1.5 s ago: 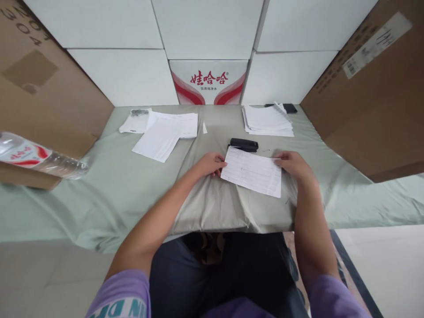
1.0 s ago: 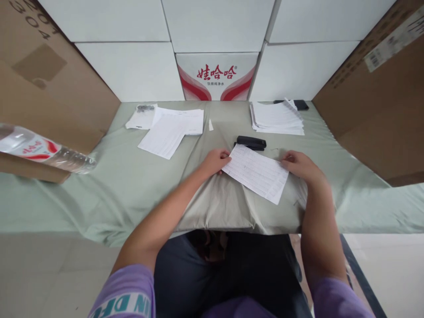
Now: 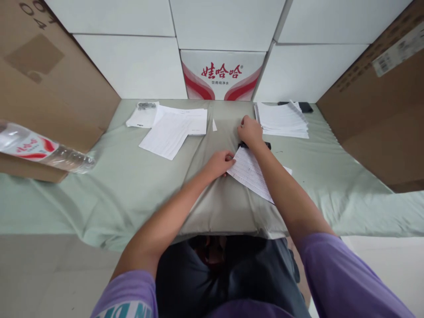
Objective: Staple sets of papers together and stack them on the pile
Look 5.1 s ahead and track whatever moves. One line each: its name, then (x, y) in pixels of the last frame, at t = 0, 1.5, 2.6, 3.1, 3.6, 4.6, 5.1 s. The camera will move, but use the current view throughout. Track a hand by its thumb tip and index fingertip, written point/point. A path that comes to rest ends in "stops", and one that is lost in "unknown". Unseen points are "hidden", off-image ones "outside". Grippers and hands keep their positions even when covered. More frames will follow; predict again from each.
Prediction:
set of written paper sheets: (252, 175) (255, 178) (253, 176) (253, 166) (262, 158) (303, 101) (282, 114)
left hand: (235, 161)/(236, 159) (247, 131)/(237, 129) (239, 156)/(234, 156) (237, 144)/(236, 139) (239, 136)/(236, 132) (233, 135)/(232, 134) (233, 135)/(233, 137)
right hand: (243, 126)/(243, 123) (232, 130)/(231, 135) (291, 169)/(287, 172) (280, 182)/(275, 184) (288, 178)/(284, 179) (320, 115)/(331, 120) (304, 117)/(310, 124)

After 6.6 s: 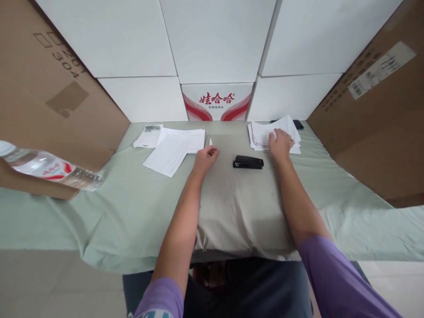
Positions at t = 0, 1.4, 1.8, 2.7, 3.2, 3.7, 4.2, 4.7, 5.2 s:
set of written paper sheets: (170, 151) (175, 144) (172, 142) (210, 173) (210, 173) (215, 162) (216, 160) (205, 184) (213, 156)
left hand: (217, 151)/(217, 153) (187, 155)/(183, 153) (180, 146)/(181, 147) (185, 159)/(179, 153) (181, 159)/(180, 159) (212, 170)/(211, 170) (200, 156)/(197, 159) (197, 164)/(192, 170) (195, 157)/(190, 145)
right hand: (272, 133)/(272, 130) (208, 179)/(208, 184) (208, 178)/(206, 180) (223, 165)/(219, 165) (224, 165)/(220, 165) (225, 163)/(220, 165) (228, 162)/(223, 157) (231, 168)/(224, 164) (235, 158)/(231, 156)

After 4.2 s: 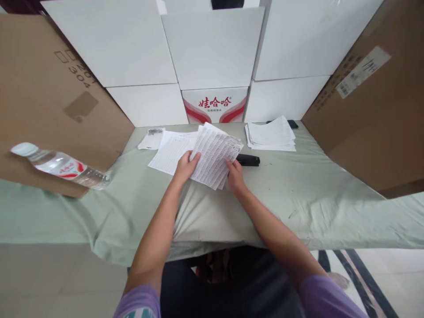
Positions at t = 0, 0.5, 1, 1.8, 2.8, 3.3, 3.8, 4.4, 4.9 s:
set of written paper sheets: (214, 156) (205, 176) (213, 152) (216, 162) (214, 156) (204, 174) (213, 165) (213, 167) (209, 172)
left hand: (200, 154)/(198, 157) (198, 161)/(193, 167) (195, 155)/(191, 144) (195, 156)/(198, 154) (197, 156)/(199, 154) unknown
right hand: (226, 159)/(221, 155) (229, 164)/(222, 161) (233, 155)/(229, 154) (237, 161)/(232, 159) (233, 159)/(227, 160) (212, 172)/(206, 165) (220, 165)/(220, 162) (231, 156)/(228, 156) (230, 165)/(231, 171)

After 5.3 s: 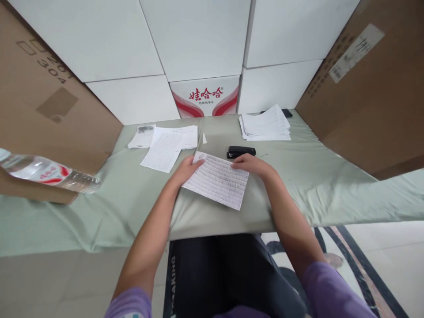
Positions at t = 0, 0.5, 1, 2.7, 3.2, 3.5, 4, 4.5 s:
set of written paper sheets: (217, 180) (243, 178) stops
left hand: (205, 160)/(205, 162) (224, 161)/(221, 162) (225, 161)/(223, 158) (230, 142)/(222, 140) (240, 140)/(231, 134) unknown
right hand: (232, 167)/(236, 171) (257, 166)/(260, 170) (261, 164)/(263, 168) (226, 137)/(229, 140) (229, 139)/(228, 143) (229, 140)/(229, 144) (230, 135)/(232, 139) unknown

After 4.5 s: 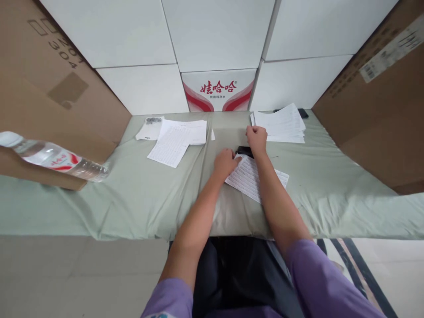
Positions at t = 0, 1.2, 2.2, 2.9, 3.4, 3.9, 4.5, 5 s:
set of written paper sheets: (252, 179) (221, 149) (218, 137) (226, 130) (291, 118) (286, 120) (280, 123) (279, 122)
left hand: (240, 158)/(235, 158) (193, 132)/(188, 139) (197, 133)/(190, 138) (202, 132)/(196, 138) (208, 132)/(202, 130) (209, 133)/(204, 130) (209, 133)/(206, 131) (210, 135)/(210, 136)

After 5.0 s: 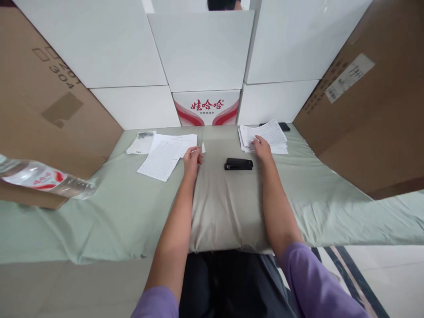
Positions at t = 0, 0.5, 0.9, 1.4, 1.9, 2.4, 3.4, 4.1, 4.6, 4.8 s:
set of written paper sheets: (162, 157) (162, 155) (167, 151) (191, 155) (203, 152) (208, 153) (208, 153) (200, 152) (199, 154) (198, 164)
left hand: (199, 149)/(199, 149) (182, 160)/(176, 153) (179, 158)/(178, 157) (199, 163)/(201, 163) (180, 164)/(171, 156) (177, 163)/(173, 161) (175, 161)/(175, 162) (206, 169)/(208, 164) (181, 157)/(178, 153) (177, 157)/(174, 168)
right hand: (255, 139)/(253, 137) (230, 132)/(226, 125) (189, 175)/(186, 174) (202, 162)/(198, 161) (216, 161)/(214, 156) (218, 161)/(217, 155) (217, 161)/(216, 155) (212, 159)/(208, 161) (212, 161)/(210, 156) (218, 156)/(216, 151)

